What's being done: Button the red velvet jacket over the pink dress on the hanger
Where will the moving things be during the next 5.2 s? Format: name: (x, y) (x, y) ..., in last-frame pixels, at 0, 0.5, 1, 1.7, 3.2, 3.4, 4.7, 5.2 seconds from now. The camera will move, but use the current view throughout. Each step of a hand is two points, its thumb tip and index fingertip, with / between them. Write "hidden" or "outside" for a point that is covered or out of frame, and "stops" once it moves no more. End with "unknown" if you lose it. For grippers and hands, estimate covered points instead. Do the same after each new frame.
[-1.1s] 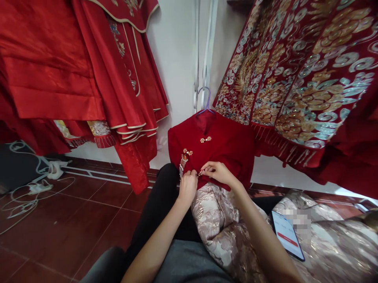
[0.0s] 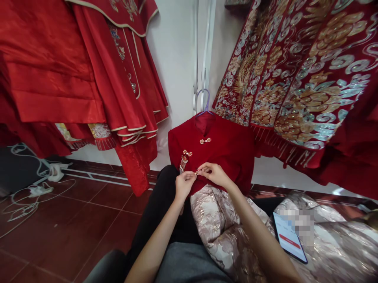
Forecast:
red velvet jacket: (211, 153) (211, 153) (211, 151) (211, 152) (216, 151) (218, 150) (217, 127) (213, 129)
pink brocade dress: (223, 226) (223, 226) (223, 226) (223, 226) (223, 226) (223, 226) (223, 226) (218, 199)
left hand: (197, 176)/(195, 174) (197, 176)/(195, 174) (189, 175)/(188, 171) (196, 177)/(194, 177) (207, 142)/(205, 140) (209, 141)/(206, 141) (185, 122)/(184, 126) (177, 129)/(175, 133)
right hand: (200, 173)/(198, 170) (198, 173)/(197, 171) (206, 165)/(205, 164) (198, 176)/(199, 174) (218, 177)/(216, 174) (224, 174)/(222, 173) (235, 131)/(233, 133) (249, 123)/(245, 131)

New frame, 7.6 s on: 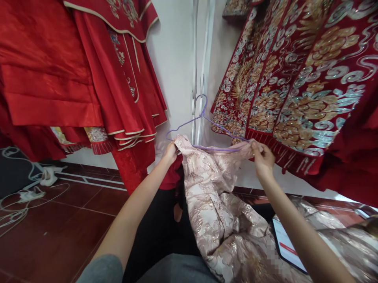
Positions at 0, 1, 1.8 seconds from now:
left hand: (178, 138)/(180, 140) (162, 144)/(163, 146) (174, 131)/(173, 128)
right hand: (253, 143)/(252, 143) (232, 127)/(232, 129) (237, 136)/(237, 132)

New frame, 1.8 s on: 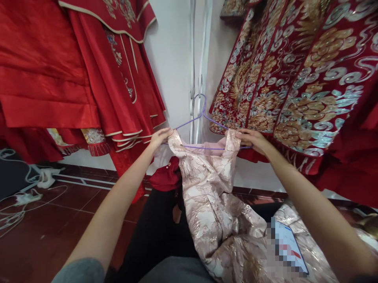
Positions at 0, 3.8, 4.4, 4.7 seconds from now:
red velvet jacket: (166, 176) (206, 133) stops
pink brocade dress: (214, 211) (212, 203) stops
left hand: (173, 132)/(171, 129) (165, 122)/(165, 124) (172, 131)/(168, 130) (173, 140)/(171, 135)
right hand: (236, 137)/(235, 133) (243, 128)/(239, 129) (245, 128)/(245, 123) (254, 135)/(252, 128)

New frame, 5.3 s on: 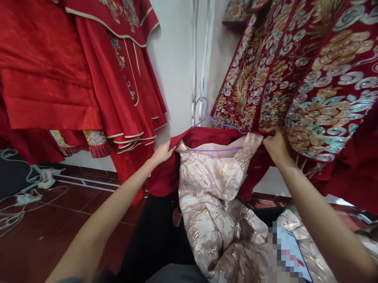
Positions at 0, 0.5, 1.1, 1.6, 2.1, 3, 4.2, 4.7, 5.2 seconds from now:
red velvet jacket: (208, 138) (208, 139) (213, 150) (216, 158) (213, 162) (213, 164) (213, 157) stops
left hand: (177, 147)/(175, 143) (185, 146)/(180, 146) (201, 149)/(198, 144) (200, 155)/(196, 152) (199, 156)/(201, 154) (205, 155)/(206, 156) (190, 159)/(199, 161) (181, 166)/(180, 161) (191, 166)/(184, 162)
right hand: (268, 139)/(266, 134) (255, 141)/(258, 138) (210, 158)/(212, 157) (212, 158)/(214, 151) (206, 155)/(205, 152) (207, 154)/(211, 148) (194, 168)/(193, 160) (198, 166)/(191, 162) (195, 158)/(188, 154)

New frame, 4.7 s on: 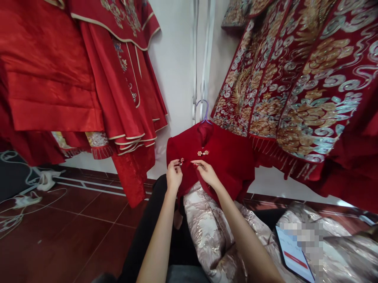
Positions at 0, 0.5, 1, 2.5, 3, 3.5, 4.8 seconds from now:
left hand: (181, 167)/(180, 162) (191, 167)/(184, 163) (186, 167)/(186, 162) (185, 184)/(180, 182) (194, 184)/(189, 182) (193, 189)/(191, 182) (193, 189)/(190, 185)
right hand: (198, 166)/(191, 163) (195, 159)/(188, 155) (192, 163)/(187, 160) (199, 187)/(196, 184) (202, 186)/(200, 183) (195, 184)/(192, 182) (194, 185)/(191, 183)

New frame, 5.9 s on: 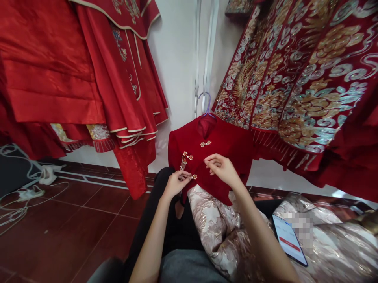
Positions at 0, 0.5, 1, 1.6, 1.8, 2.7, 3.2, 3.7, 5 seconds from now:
red velvet jacket: (211, 154) (211, 155) (212, 155) (212, 154) (212, 154) (214, 154) (215, 154) (218, 134) (171, 170)
pink brocade dress: (220, 228) (220, 228) (220, 228) (220, 228) (220, 228) (220, 228) (220, 228) (220, 228) (220, 202)
left hand: (191, 177)/(190, 176) (195, 179)/(192, 177) (194, 174)/(191, 173) (187, 155)/(189, 155) (189, 155)/(190, 155) (209, 146)/(208, 145) (209, 145)/(210, 145) (190, 135)/(185, 139) (168, 135)/(168, 140)
right hand: (206, 162)/(205, 161) (200, 174)/(198, 173) (196, 178)/(197, 176) (200, 179)/(199, 176) (200, 179)/(199, 176) (224, 182)/(219, 180) (214, 143)/(212, 137) (220, 136)/(223, 134) (252, 136)/(250, 136)

